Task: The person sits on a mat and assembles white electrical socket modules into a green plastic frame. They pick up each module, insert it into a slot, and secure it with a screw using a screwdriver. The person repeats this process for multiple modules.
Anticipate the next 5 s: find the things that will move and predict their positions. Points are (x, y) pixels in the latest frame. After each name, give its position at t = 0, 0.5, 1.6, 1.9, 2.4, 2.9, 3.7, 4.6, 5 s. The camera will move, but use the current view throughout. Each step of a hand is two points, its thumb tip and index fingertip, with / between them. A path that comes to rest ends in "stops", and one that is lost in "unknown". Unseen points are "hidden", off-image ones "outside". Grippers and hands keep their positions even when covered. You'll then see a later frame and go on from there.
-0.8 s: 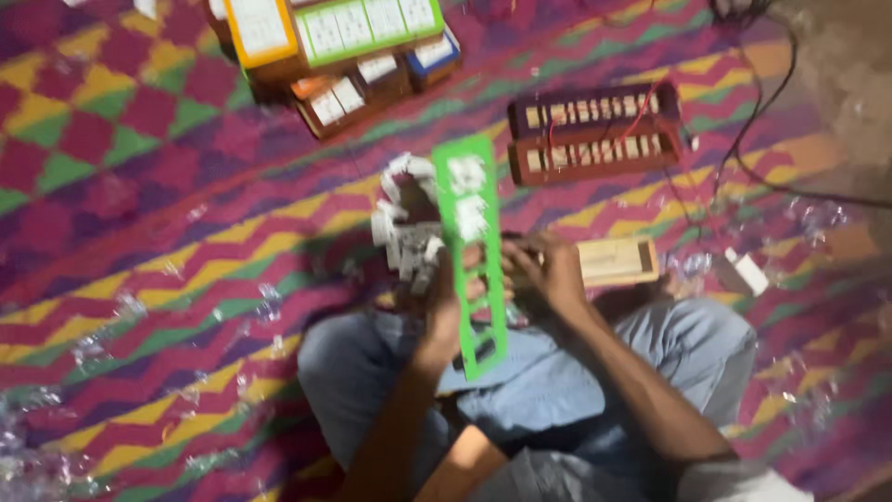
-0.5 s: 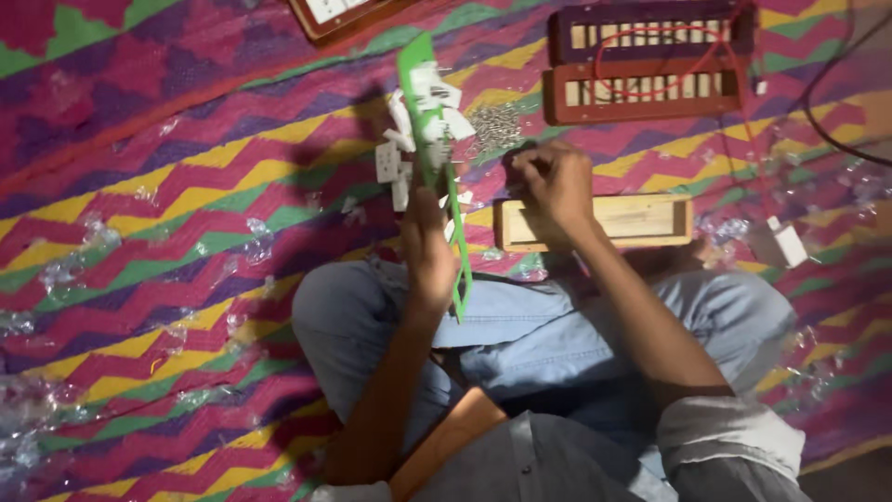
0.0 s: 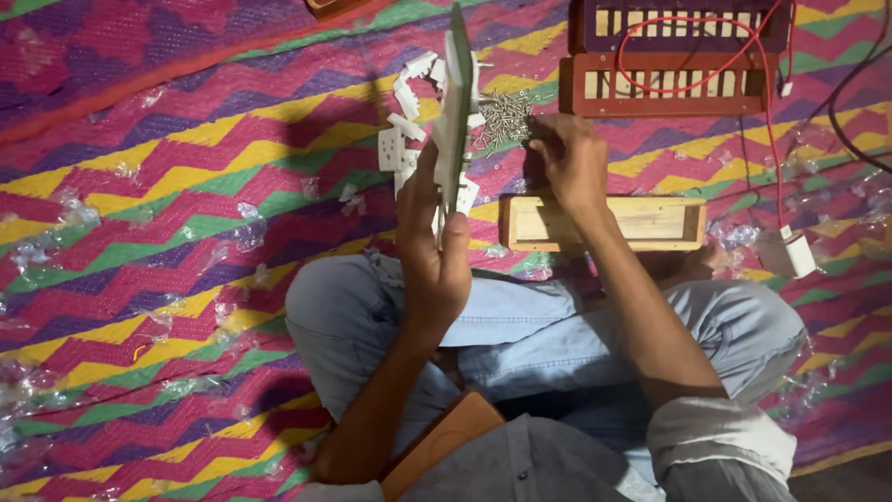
green plastic frame with white socket modules: (452, 128) (521, 192) (520, 233) (520, 231) (527, 212) (526, 185) (444, 169) (459, 181) (462, 182)
left hand: (459, 213)/(430, 148) (538, 268)/(503, 176) (576, 264)/(566, 197) (551, 239)/(566, 192) (568, 246)/(585, 193) (564, 215)/(566, 156) (400, 145)/(451, 122) (406, 149)/(469, 121) (411, 151)/(472, 126)
right hand: (532, 136)/(537, 114) (510, 128)/(511, 113) (606, 222)/(605, 211) (603, 217)/(616, 182) (592, 194)/(620, 163) (683, 136)/(712, 107) (542, 200)/(549, 183) stops

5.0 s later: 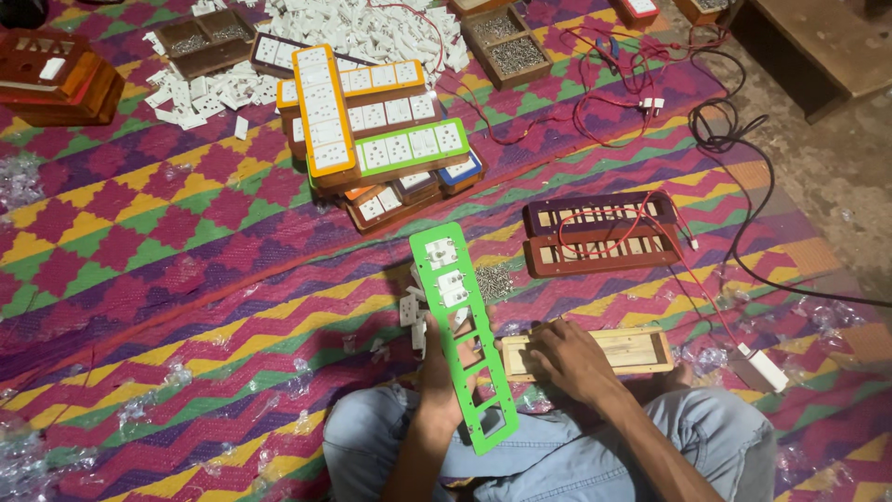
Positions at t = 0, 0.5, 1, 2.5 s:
left hand: (425, 316)/(468, 297) (421, 315)/(464, 301) (421, 329)/(467, 317) (415, 340)/(467, 325)
right hand: (535, 356)/(536, 335) (537, 357)/(538, 337) (546, 330)/(547, 316) (516, 298)/(515, 294)

